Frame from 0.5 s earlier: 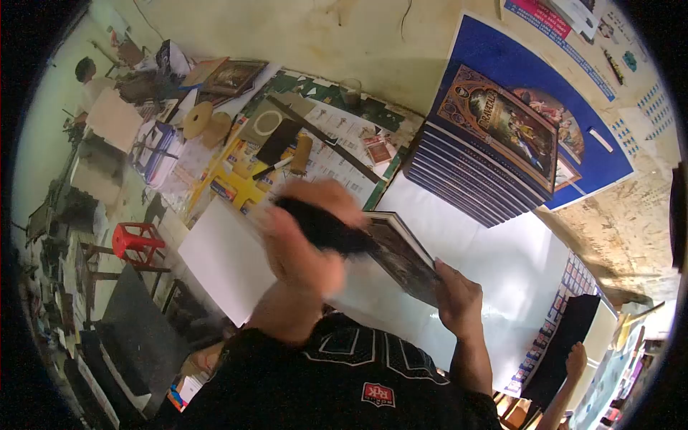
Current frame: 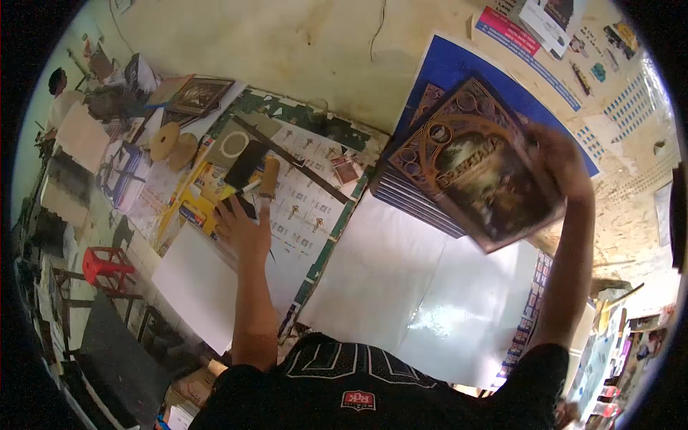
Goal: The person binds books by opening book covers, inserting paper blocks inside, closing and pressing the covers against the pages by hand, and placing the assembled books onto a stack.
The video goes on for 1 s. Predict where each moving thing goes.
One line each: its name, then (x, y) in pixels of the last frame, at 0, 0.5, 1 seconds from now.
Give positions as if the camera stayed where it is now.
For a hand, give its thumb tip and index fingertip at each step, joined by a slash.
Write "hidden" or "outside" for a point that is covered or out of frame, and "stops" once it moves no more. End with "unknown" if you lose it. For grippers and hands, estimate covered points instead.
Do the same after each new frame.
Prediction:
hardcover book with ornate brown illustrated cover: (474, 163) (532, 107) (486, 150)
left hand: (265, 202)/(227, 197) (258, 248)/(243, 232) (269, 265)/(262, 244)
right hand: (527, 147)/(521, 126) (586, 114)/(579, 104) (497, 169)/(498, 166)

